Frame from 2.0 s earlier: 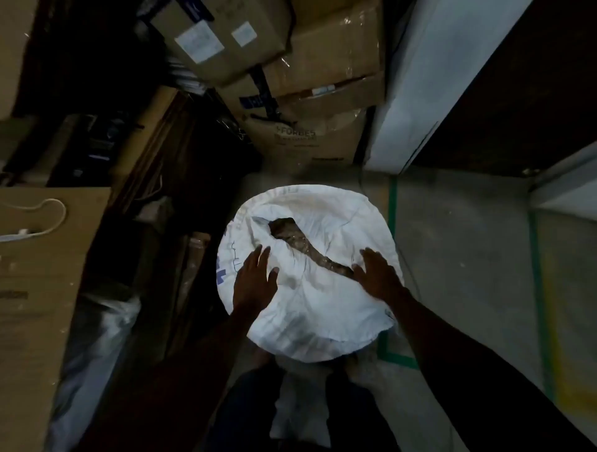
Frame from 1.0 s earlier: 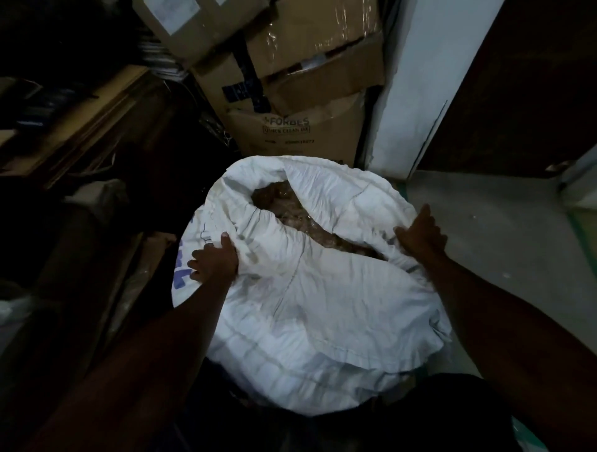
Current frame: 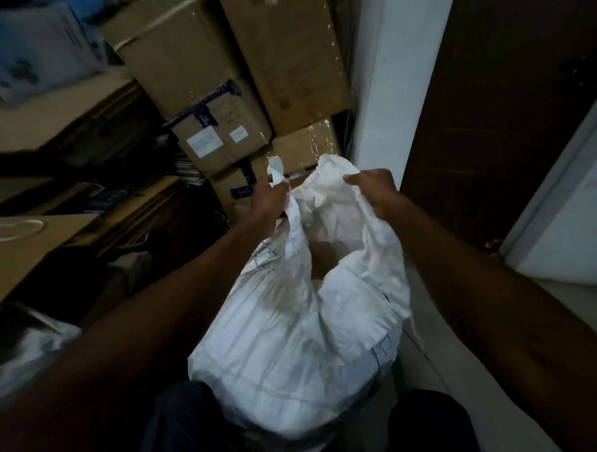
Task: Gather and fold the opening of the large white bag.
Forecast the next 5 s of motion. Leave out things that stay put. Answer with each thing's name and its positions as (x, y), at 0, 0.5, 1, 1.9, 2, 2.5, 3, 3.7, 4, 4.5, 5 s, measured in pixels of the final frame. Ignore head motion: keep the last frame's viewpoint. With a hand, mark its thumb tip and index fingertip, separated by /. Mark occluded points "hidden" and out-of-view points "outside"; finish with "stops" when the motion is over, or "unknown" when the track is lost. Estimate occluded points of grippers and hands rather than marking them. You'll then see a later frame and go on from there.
large white woven bag: (303, 312) (300, 326) (301, 336) (301, 330) (302, 331) (302, 336) (301, 331) stops
left hand: (285, 181)/(282, 183) (305, 202)/(312, 197) (312, 210)/(305, 218) (305, 230)/(286, 217) (308, 228)/(286, 206) (303, 243)/(313, 231) (300, 252)/(294, 228) (294, 253)/(303, 241) (316, 249)/(307, 226) (317, 234)/(312, 226) (299, 210)/(286, 215)
right hand: (344, 179)/(351, 184) (299, 210)/(304, 215) (313, 235)/(305, 227) (309, 234)/(305, 220) (311, 237)/(307, 222) (307, 245)/(315, 226) (297, 243)/(299, 218) (299, 246)/(306, 227) (308, 230)/(311, 215) (308, 232)/(316, 204) (342, 251)/(339, 237)

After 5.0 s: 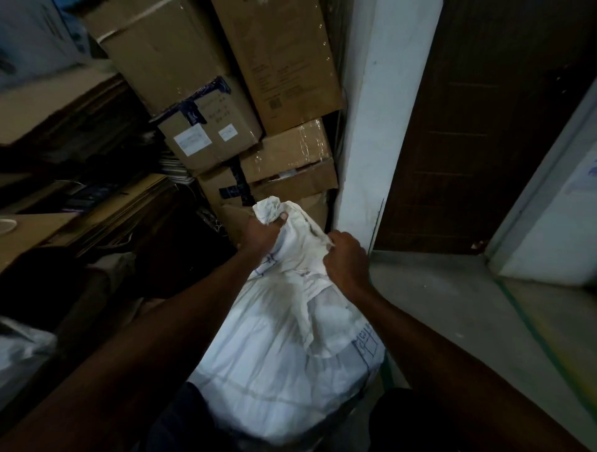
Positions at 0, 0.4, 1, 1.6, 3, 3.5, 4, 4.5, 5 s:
large white woven bag: (289, 334) (285, 332) (291, 332) (289, 336) (293, 333) (289, 336) (293, 332) (284, 325) (279, 325)
left hand: (288, 211)/(275, 216) (304, 214)/(295, 219) (306, 219)/(303, 215) (295, 209)/(284, 218) (307, 214)/(299, 213) (323, 244)/(320, 204) (312, 230)/(311, 206) (306, 213)/(310, 216) (282, 248)/(287, 214)
right hand: (331, 254)/(329, 239) (324, 224)/(314, 218) (299, 223)/(318, 201) (307, 265)/(323, 236) (332, 247)/(337, 226) (312, 217)/(316, 213) (305, 254)/(311, 219) (271, 255)/(283, 217) (290, 238)/(294, 224)

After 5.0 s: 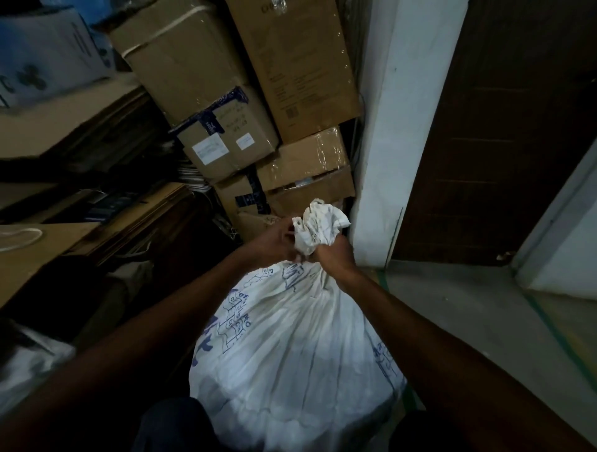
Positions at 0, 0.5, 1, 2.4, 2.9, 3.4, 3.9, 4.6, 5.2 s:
large white woven bag: (298, 345) (302, 345) (302, 355) (302, 333) stops
left hand: (302, 263)/(307, 227) (329, 249)/(331, 215) (332, 233)/(313, 225) (327, 256)/(314, 266) (308, 302)/(296, 266) (318, 279)/(299, 275) (318, 282)/(298, 283) (315, 308)/(293, 257) (322, 285)/(306, 282)
right hand: (310, 252)/(315, 237) (301, 256)/(312, 242) (279, 272)/(335, 251) (294, 292)/(319, 283) unknown

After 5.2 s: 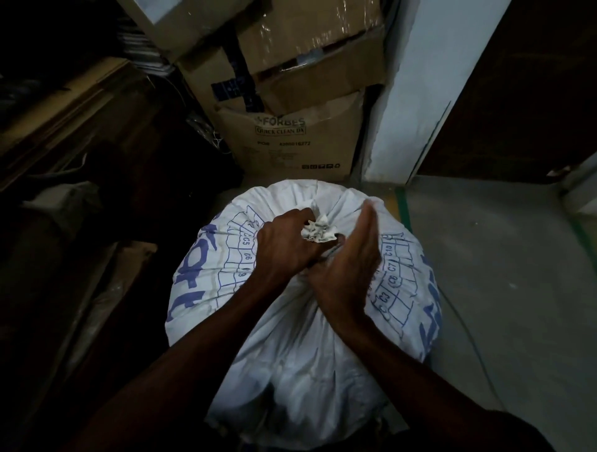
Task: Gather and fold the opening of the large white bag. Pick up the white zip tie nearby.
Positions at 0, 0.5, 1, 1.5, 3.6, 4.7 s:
large white woven bag: (303, 303) (298, 303) (299, 304) (300, 308) (293, 294) (303, 301)
white zip tie: hidden hidden hidden hidden (178, 165) (297, 257)
left hand: (341, 233)/(313, 225) (312, 233)/(301, 232) (308, 233)/(309, 225) (318, 234)/(315, 210) (114, 182)/(128, 171) (291, 278)/(286, 237)
right hand: (309, 254)/(367, 210) (292, 241)/(313, 193) (290, 234)/(307, 216) (292, 237)/(304, 224) (293, 243)/(316, 215) (308, 233)/(323, 214)

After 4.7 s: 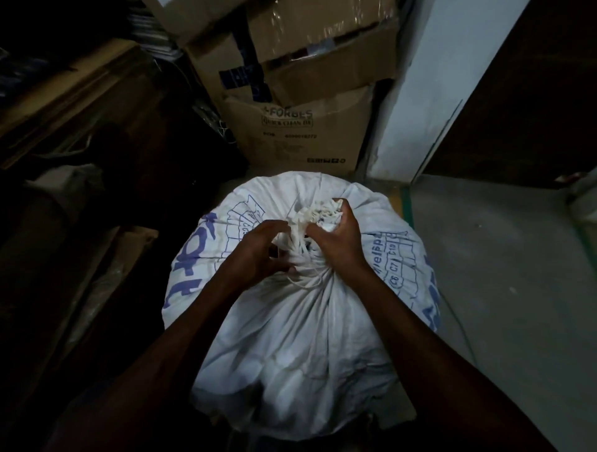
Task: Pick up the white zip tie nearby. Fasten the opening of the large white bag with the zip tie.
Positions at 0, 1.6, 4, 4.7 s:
white zip tie: (297, 250) hidden (321, 246) (340, 294)
left hand: (290, 270)/(287, 229) (358, 279)/(307, 244) (326, 250)/(312, 255) (308, 242)/(301, 254)
right hand: (309, 225)/(325, 208) (304, 219)/(321, 202) (330, 239)/(323, 242) (389, 289)/(388, 284)

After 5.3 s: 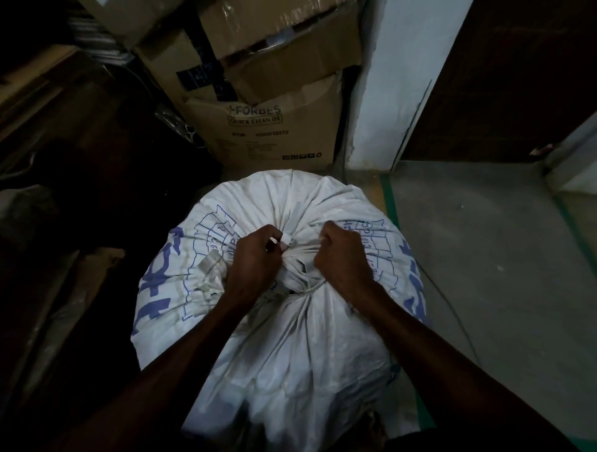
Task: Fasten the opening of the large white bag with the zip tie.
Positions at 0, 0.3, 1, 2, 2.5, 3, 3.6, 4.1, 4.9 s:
white zip tie: (308, 290) (305, 290) (308, 287) (296, 293) (297, 280) (298, 282) (293, 246) (298, 249) (290, 250)
left hand: (282, 244)/(282, 244) (283, 242)/(283, 243) (280, 237)/(279, 240) (283, 247)/(288, 238) (290, 244)/(302, 223) (285, 248)/(297, 231) (294, 244)/(295, 235) (292, 254)/(299, 242) (284, 249)/(294, 231)
right hand: (326, 248)/(321, 244) (316, 247)/(310, 246) (322, 239)/(309, 232) (303, 260)/(312, 256) (308, 250)/(307, 257) (312, 264)/(308, 266) (301, 246)/(308, 257) (327, 222)/(312, 215) (301, 237)/(302, 235)

